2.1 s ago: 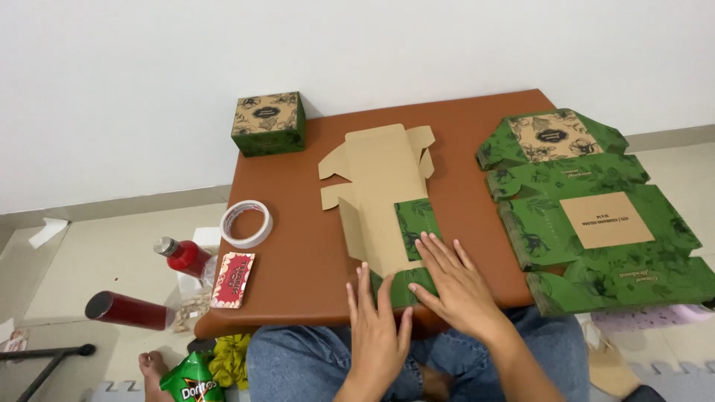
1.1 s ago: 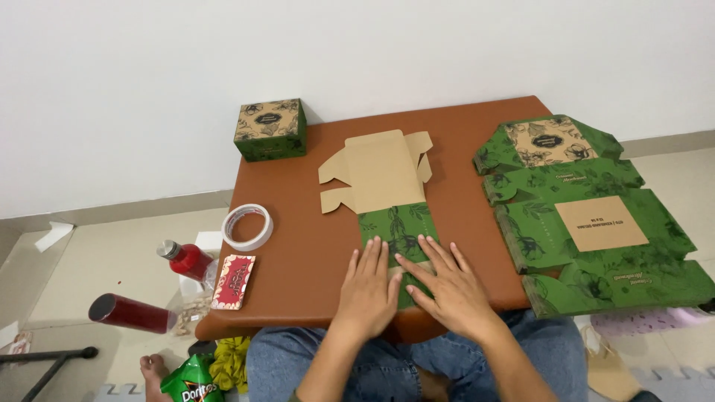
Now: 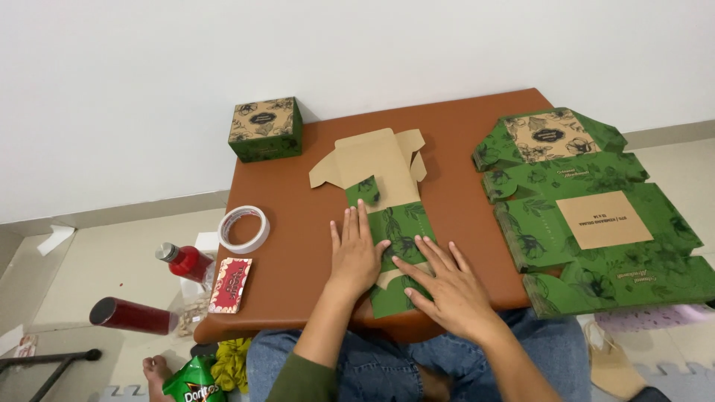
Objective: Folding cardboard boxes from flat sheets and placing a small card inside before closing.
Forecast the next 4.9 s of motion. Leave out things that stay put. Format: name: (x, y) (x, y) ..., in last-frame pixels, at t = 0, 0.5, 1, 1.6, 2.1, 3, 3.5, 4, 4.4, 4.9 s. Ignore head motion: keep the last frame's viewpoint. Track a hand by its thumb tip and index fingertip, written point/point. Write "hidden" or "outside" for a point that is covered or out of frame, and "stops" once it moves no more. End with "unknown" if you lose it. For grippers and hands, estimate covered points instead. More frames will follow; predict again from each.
green and brown cardboard box: (387, 217) (387, 217) (387, 217) (386, 218) (386, 217) (390, 209) (384, 216) (374, 239) (369, 235) (365, 236)
left hand: (385, 241)/(357, 206) (379, 204)/(355, 183) (384, 208)/(359, 189) (353, 194)/(337, 190) (354, 194)/(347, 169) (339, 187)/(342, 171) (325, 231)/(311, 217) (316, 291)/(295, 271) (399, 262)/(388, 236) (407, 260)/(411, 257)
right hand: (409, 291)/(397, 258) (409, 290)/(397, 258) (409, 291)/(398, 258) (408, 291)/(397, 259) (409, 291)/(398, 258) (460, 270)/(430, 257) (490, 236)/(475, 191) (491, 254)/(493, 209) (489, 273)/(477, 261) (454, 257)/(445, 255)

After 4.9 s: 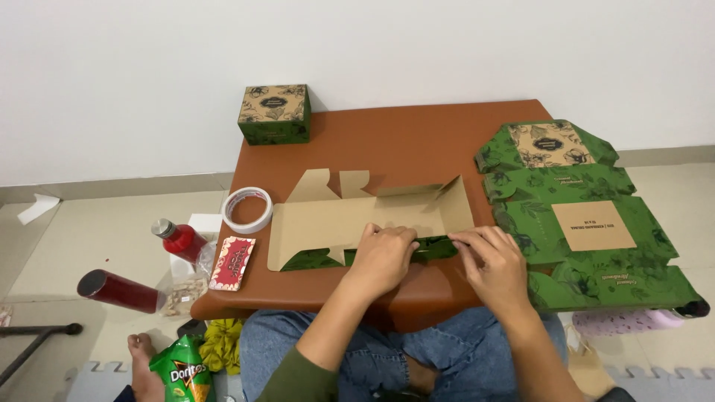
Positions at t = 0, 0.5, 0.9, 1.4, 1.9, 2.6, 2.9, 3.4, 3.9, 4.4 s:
green and brown cardboard box: (374, 218) (369, 221) (372, 225) (390, 219) (378, 219) (372, 224) (372, 223) (377, 221) stops
left hand: (413, 243)/(416, 241) (414, 250)/(416, 250) (418, 259)/(434, 257) (364, 271)/(376, 258) (375, 320)/(370, 314) (349, 303)/(345, 308) (356, 295)/(349, 298) (359, 286)/(350, 276) (363, 282)/(360, 275) (364, 283)/(362, 281)
right hand: (458, 243)/(450, 240) (452, 255)/(434, 250) (477, 244)/(456, 230) (514, 270)/(511, 257) (415, 341)/(401, 311) (383, 277)/(387, 269) (395, 273)/(387, 262) (413, 264)/(399, 250) (431, 256)/(422, 250) (401, 259)/(393, 251)

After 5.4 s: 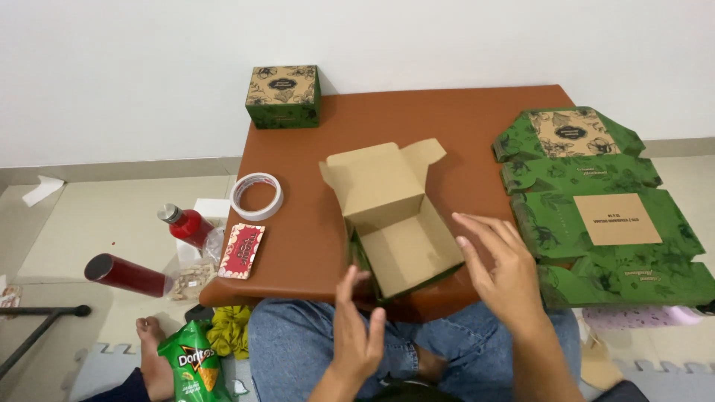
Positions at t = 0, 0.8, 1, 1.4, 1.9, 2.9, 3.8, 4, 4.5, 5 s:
green and brown cardboard box: (391, 218) (395, 223) (392, 221) (392, 223) (402, 216) (406, 216) (403, 215) (403, 215) (405, 210) (411, 203)
small red card: (241, 250) (241, 250) (241, 250) (241, 250) (241, 250) (254, 245) (405, 232) (405, 238) (405, 232) (421, 223)
left hand: (378, 308)/(353, 269) (384, 267)/(382, 258) (382, 263)/(379, 255) (393, 273)/(398, 266) (306, 259)/(299, 234) (262, 262)/(259, 258) (367, 233)/(361, 229) (363, 222)/(338, 211) (360, 191)/(346, 172) (360, 187)/(349, 166)
right hand: (463, 244)/(457, 217) (432, 281)/(431, 274) (434, 281)/(432, 274) (428, 283)/(428, 278) (417, 294)/(416, 259) (424, 279)/(414, 266) (420, 230)/(420, 238) (421, 238)/(423, 248) (417, 236)/(422, 239) (465, 161)/(473, 134)

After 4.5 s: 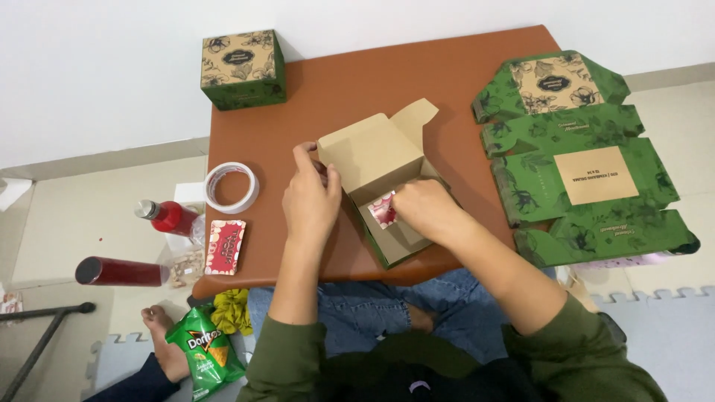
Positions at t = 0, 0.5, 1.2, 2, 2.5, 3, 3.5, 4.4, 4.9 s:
green and brown cardboard box: (384, 182) (391, 174) (401, 212) (400, 213) (399, 209) (400, 211) (398, 213) (322, 99) (310, 83)
left hand: (331, 170)/(312, 149) (330, 166)/(314, 143) (342, 223)/(340, 189) (354, 264)/(342, 219) (364, 253)/(358, 243) (362, 251)/(359, 244) (363, 257)/(355, 251) (309, 146)/(290, 115) (313, 141)/(287, 105)
right hand: (401, 207)/(406, 209) (444, 121)/(451, 89) (456, 195)/(446, 165) (462, 246)/(450, 206) (448, 247)/(446, 231) (450, 249)/(445, 235) (451, 251)/(443, 240) (366, 149)/(355, 111) (352, 134)/(348, 90)

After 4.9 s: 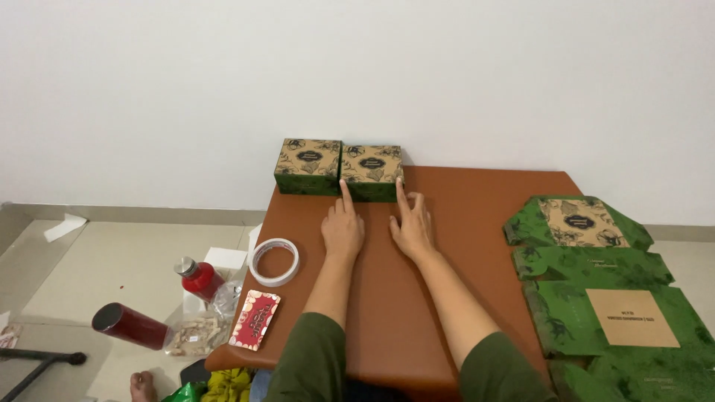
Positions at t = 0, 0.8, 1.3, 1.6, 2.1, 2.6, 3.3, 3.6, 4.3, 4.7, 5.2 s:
green and brown cardboard box: (371, 171) (368, 165) (369, 163) (378, 157) stops
flat green cardboard box sheet: (617, 299) (617, 299) (617, 299) (617, 299) (617, 299) (617, 299) (617, 299) (633, 282) (650, 278) (701, 280) (443, 330)
left hand: (357, 218)/(343, 184) (360, 215)/(353, 179) (360, 213)/(353, 181) (361, 214)/(351, 183) (369, 210)/(358, 193) (391, 224)/(391, 209) (562, 378)/(555, 341) (594, 363)/(570, 348) outside/(595, 382) outside/(541, 357) (392, 391)/(406, 364)
right hand: (394, 218)/(399, 181) (395, 214)/(396, 187) (395, 214)/(396, 185) (394, 215)/(396, 184) (406, 239)/(404, 221) (542, 386)/(540, 360) (584, 378)/(583, 359) (605, 381)/(596, 367) outside outside outside

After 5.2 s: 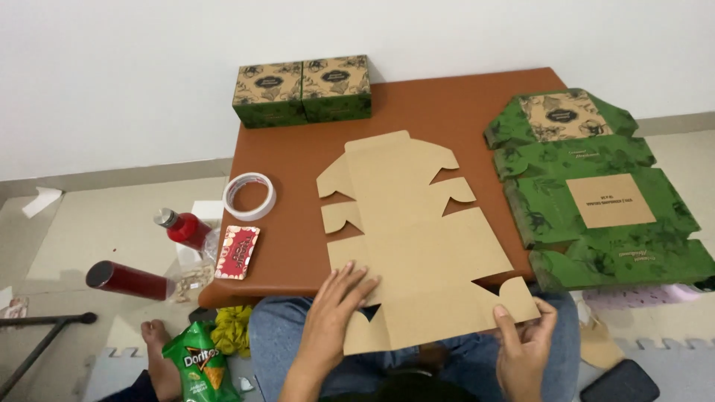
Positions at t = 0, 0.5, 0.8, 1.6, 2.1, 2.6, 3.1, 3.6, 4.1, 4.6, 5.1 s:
flat green cardboard box sheet: (411, 246) (411, 220) (399, 203) (400, 197) (398, 200) (402, 200) (399, 225) (394, 228) stops
left hand: (365, 304)/(377, 279) (339, 318)/(362, 285) (346, 267)/(344, 264) (357, 259)/(359, 236) (355, 260)/(357, 235) (354, 260)/(361, 236) (350, 303)/(359, 264) (332, 254)/(320, 243) (339, 244)/(322, 223) (338, 247)/(320, 223) (332, 242)/(313, 224)
right hand: (502, 315)/(524, 302) (485, 312)/(502, 281) (480, 262)/(496, 261) (353, 281)/(364, 245) (446, 266)/(464, 234) (362, 285)/(369, 246) (475, 295)/(462, 262) (461, 243)/(489, 218) (455, 242)/(471, 203) (346, 263)/(343, 230) (438, 251)/(442, 219)

